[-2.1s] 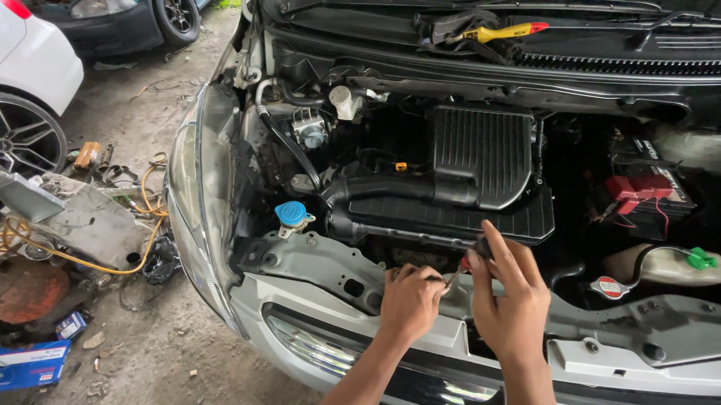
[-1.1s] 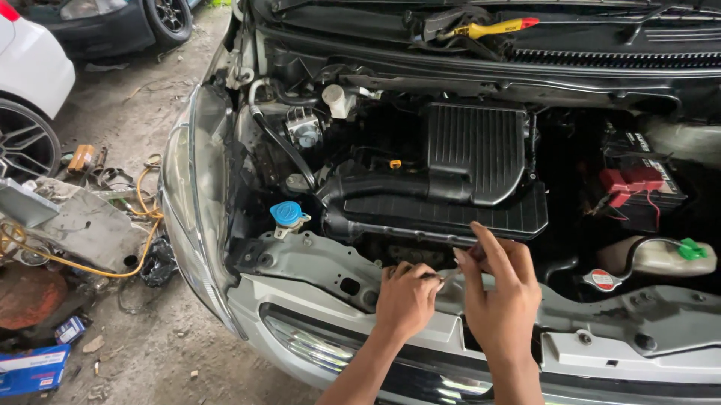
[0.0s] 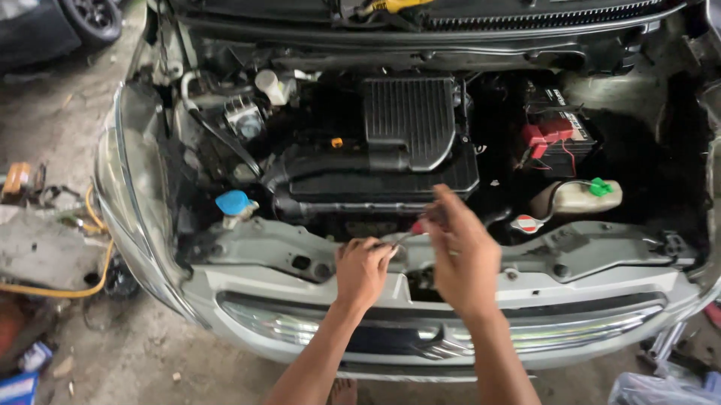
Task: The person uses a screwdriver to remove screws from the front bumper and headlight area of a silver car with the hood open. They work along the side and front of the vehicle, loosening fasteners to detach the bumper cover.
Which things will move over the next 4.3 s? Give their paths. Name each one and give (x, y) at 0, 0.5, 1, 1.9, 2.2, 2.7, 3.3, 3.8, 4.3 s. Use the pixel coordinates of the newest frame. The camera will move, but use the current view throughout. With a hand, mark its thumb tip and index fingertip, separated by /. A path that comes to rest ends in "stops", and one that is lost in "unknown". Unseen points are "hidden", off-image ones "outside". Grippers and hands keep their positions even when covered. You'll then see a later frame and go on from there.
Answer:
red and black handled screwdriver: (418, 227) (624, 270) (629, 268) (620, 263) (623, 263) (627, 263) (634, 266) stops
left hand: (392, 259)/(396, 254) (533, 286)/(534, 280) (537, 285)/(535, 279) (544, 283)/(543, 279) stops
right hand: (436, 226)/(444, 190) (643, 271)/(660, 236) (643, 268)/(658, 235) (618, 252)/(632, 222) (632, 253)/(639, 223) (629, 262)/(644, 227) (636, 261)/(648, 231) (635, 262)/(649, 232) (646, 269)/(650, 233)

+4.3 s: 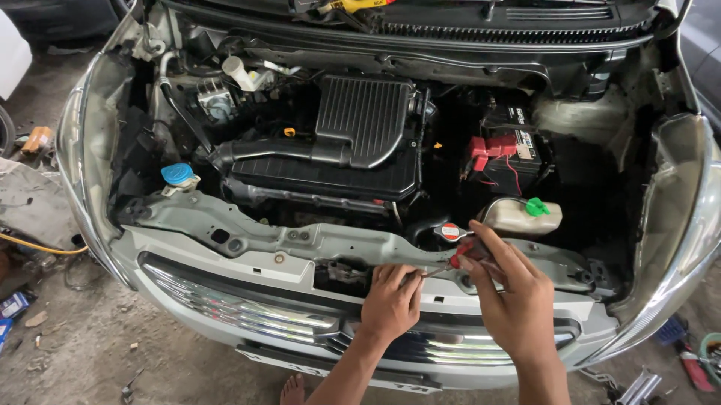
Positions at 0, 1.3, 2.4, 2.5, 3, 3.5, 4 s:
red and black handled screwdriver: (457, 260) (458, 213) (430, 69) (427, 69) (422, 56) stops
left hand: (421, 281)/(424, 274) (426, 264)/(427, 263) (418, 119)/(414, 126) (418, 118)/(413, 125) stops
right hand: (471, 261)/(475, 224) (457, 201)/(474, 168) (432, 75)/(435, 55) (430, 73)/(434, 54) (429, 55)/(430, 33) (426, 59)/(425, 40) (422, 61)/(425, 45)

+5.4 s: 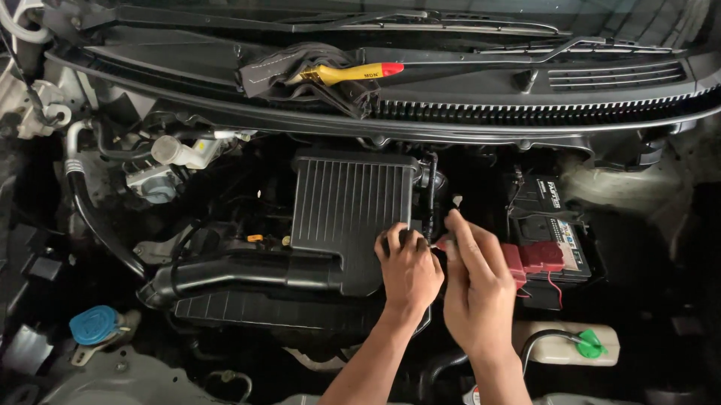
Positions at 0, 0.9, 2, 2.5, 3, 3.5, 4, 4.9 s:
red and black handled screwdriver: (444, 242) (449, 246) outside outside outside outside outside outside
left hand: (427, 249)/(422, 253) (428, 249)/(425, 255) outside/(526, 389) outside outside outside outside outside
right hand: (453, 248)/(451, 216) (457, 251)/(467, 224) outside outside outside outside outside outside

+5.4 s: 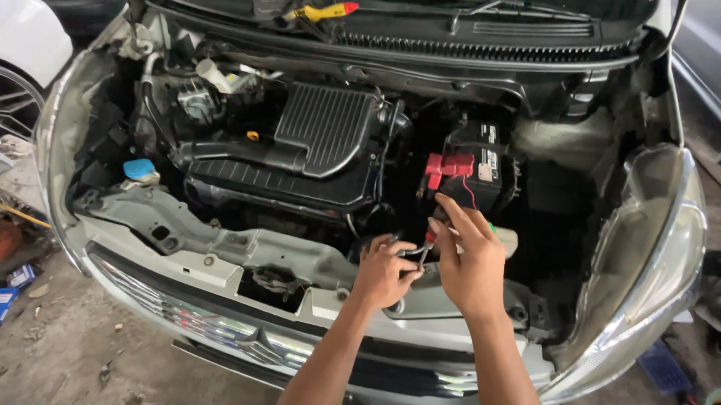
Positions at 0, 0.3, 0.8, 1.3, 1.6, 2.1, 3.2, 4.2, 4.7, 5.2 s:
red and black handled screwdriver: (431, 234) (432, 239) (434, 238) (440, 237) (446, 241) (440, 250) (459, 253) stops
right hand: (440, 220)/(438, 195) (441, 222)/(445, 199) (439, 221)/(447, 195) (448, 226)/(448, 197) (450, 229)/(455, 200) (440, 234)/(445, 212) (470, 245)/(480, 216) (456, 231)/(467, 205) (465, 231)/(474, 202) (463, 236)/(472, 203)

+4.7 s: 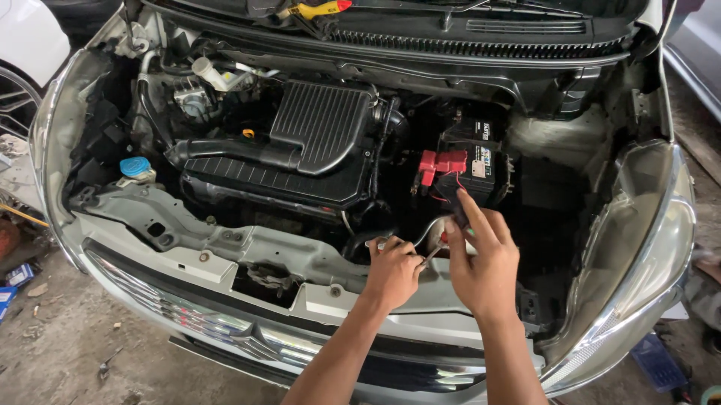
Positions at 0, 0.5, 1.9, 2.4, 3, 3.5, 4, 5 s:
red and black handled screwdriver: (445, 237) (445, 239) (460, 252) (631, 287) (538, 262) (538, 251) (519, 240) (511, 241)
left hand: (421, 268)/(419, 267) (420, 267)/(421, 266) (422, 267)/(423, 264) (449, 271)/(449, 271) (482, 275)/(478, 275) (481, 270)/(478, 273) (480, 269)/(476, 270) (478, 268)/(476, 266)
right hand: (452, 222)/(460, 193) (450, 227)/(459, 194) (450, 249)/(462, 216) (656, 283)/(704, 265) (553, 253)/(573, 235) (552, 242)/(574, 220) (523, 231)/(532, 206) (513, 218)/(521, 200)

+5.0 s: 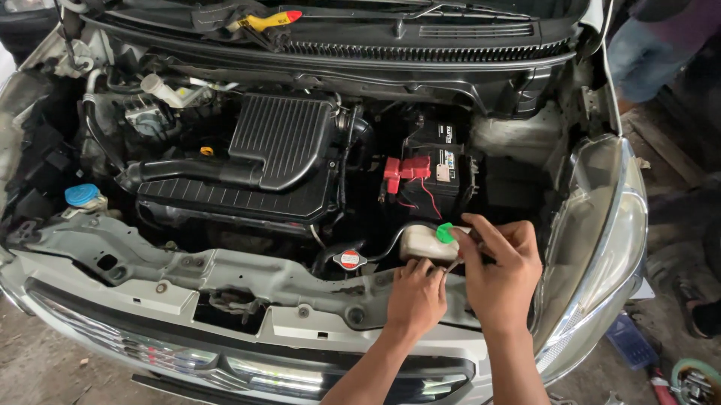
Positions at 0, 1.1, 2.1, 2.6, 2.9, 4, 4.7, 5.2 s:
red and black handled screwdriver: (464, 254) (450, 254) (549, 290) (620, 309) (617, 310) (587, 287) (594, 297) (604, 322)
left hand: (443, 278)/(441, 275) (440, 279)/(439, 277) (470, 289)/(476, 282) (529, 320)/(530, 308) (532, 320)/(531, 309) (527, 321)/(528, 315) stops
right hand: (465, 231)/(471, 212) (460, 233)/(462, 212) (562, 287)/(593, 262) (645, 302)/(669, 283) (636, 301)/(655, 276) (583, 281)/(595, 248) (586, 289)/(597, 254) (613, 320)/(612, 295)

